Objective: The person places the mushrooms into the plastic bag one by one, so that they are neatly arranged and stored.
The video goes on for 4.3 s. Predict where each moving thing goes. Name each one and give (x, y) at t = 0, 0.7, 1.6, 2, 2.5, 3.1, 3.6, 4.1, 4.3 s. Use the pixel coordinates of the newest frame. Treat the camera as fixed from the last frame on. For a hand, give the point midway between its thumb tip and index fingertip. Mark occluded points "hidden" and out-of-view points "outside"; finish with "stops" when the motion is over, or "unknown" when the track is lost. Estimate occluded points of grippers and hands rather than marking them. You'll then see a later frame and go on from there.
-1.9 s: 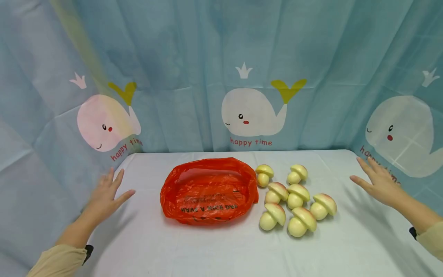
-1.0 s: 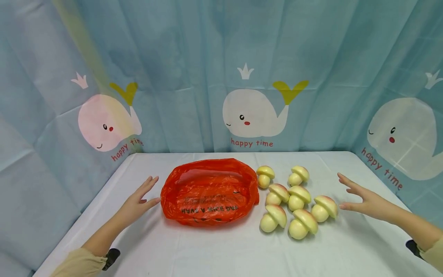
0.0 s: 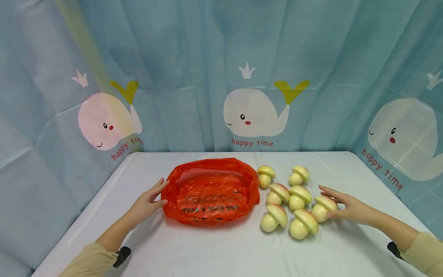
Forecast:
cream toy mushroom: (325, 209) (326, 200) (289, 176) (265, 169) (241, 166) (221, 172) (207, 175) (197, 179) (196, 181)
left hand: (163, 192) (164, 195) (163, 197) (163, 198) (166, 198) stops
right hand: (320, 201) (322, 196) (283, 170) (259, 164) (235, 164) (214, 168) (199, 173) (193, 177) (193, 177)

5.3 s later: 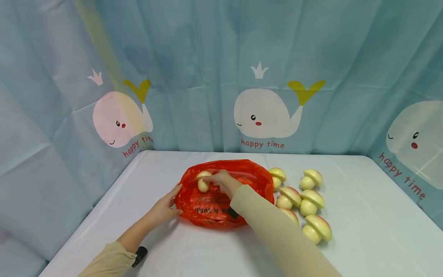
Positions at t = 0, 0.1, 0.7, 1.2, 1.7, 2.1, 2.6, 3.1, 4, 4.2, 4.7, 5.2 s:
right hand: (203, 178) (205, 177) (218, 169) (238, 159) (258, 156) (271, 155) (289, 154) (300, 158) (309, 170) stops

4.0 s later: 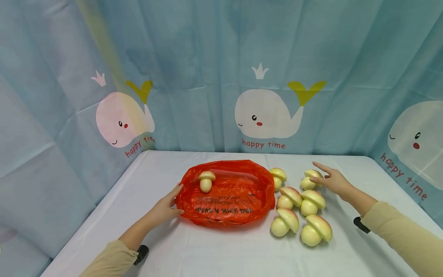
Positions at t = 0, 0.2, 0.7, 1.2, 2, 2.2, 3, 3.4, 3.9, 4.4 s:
cream toy mushroom: (311, 179) (311, 179) (311, 179) (311, 179) (306, 165) (300, 162) (281, 156) (267, 154) (249, 158) (235, 165)
right hand: (309, 170) (309, 172) (310, 174) (309, 174) (304, 158) (299, 154) (278, 150) (263, 148) (247, 152) (231, 162)

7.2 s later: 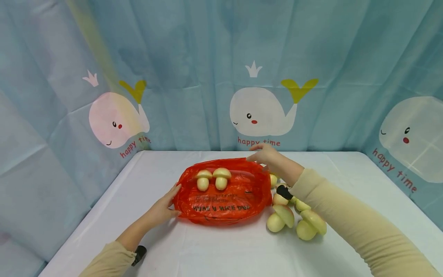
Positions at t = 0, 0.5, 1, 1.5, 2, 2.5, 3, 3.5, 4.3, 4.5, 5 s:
cream toy mushroom: (273, 179) (273, 179) (273, 179) (273, 179) (273, 179) (274, 174) (277, 171) (277, 168) (273, 160) (270, 159) (263, 159)
right hand: (244, 155) (263, 155) (270, 161) (275, 167) (271, 171) (271, 172) (275, 167) (275, 164) (272, 156) (269, 154) (261, 155)

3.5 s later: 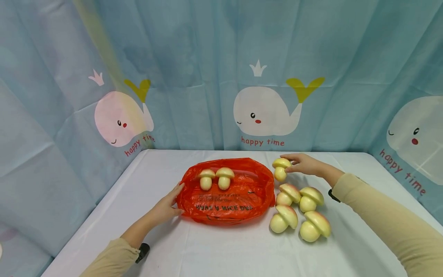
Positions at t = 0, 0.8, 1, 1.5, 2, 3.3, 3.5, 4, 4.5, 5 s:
cream toy mushroom: (281, 168) (277, 160) (274, 159) (266, 159) (261, 164) (245, 173) (245, 175) stops
left hand: (178, 199) (178, 199) (178, 198) (178, 199) (178, 198) (182, 189) stops
right hand: (279, 164) (275, 156) (273, 154) (265, 155) (259, 159) (242, 169) (241, 171) (241, 172) (240, 173) (250, 166)

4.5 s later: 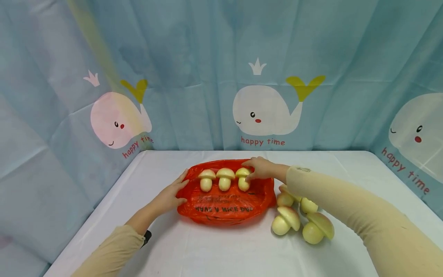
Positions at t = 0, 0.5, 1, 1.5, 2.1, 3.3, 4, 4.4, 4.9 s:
cream toy mushroom: (309, 205) (309, 205) (309, 205) (309, 205) (309, 205) (312, 202) (314, 194) (311, 190) (299, 184)
right hand: (240, 174) (250, 167) (272, 165) (291, 170) (305, 186) (308, 195) (309, 188) (306, 183) (294, 175)

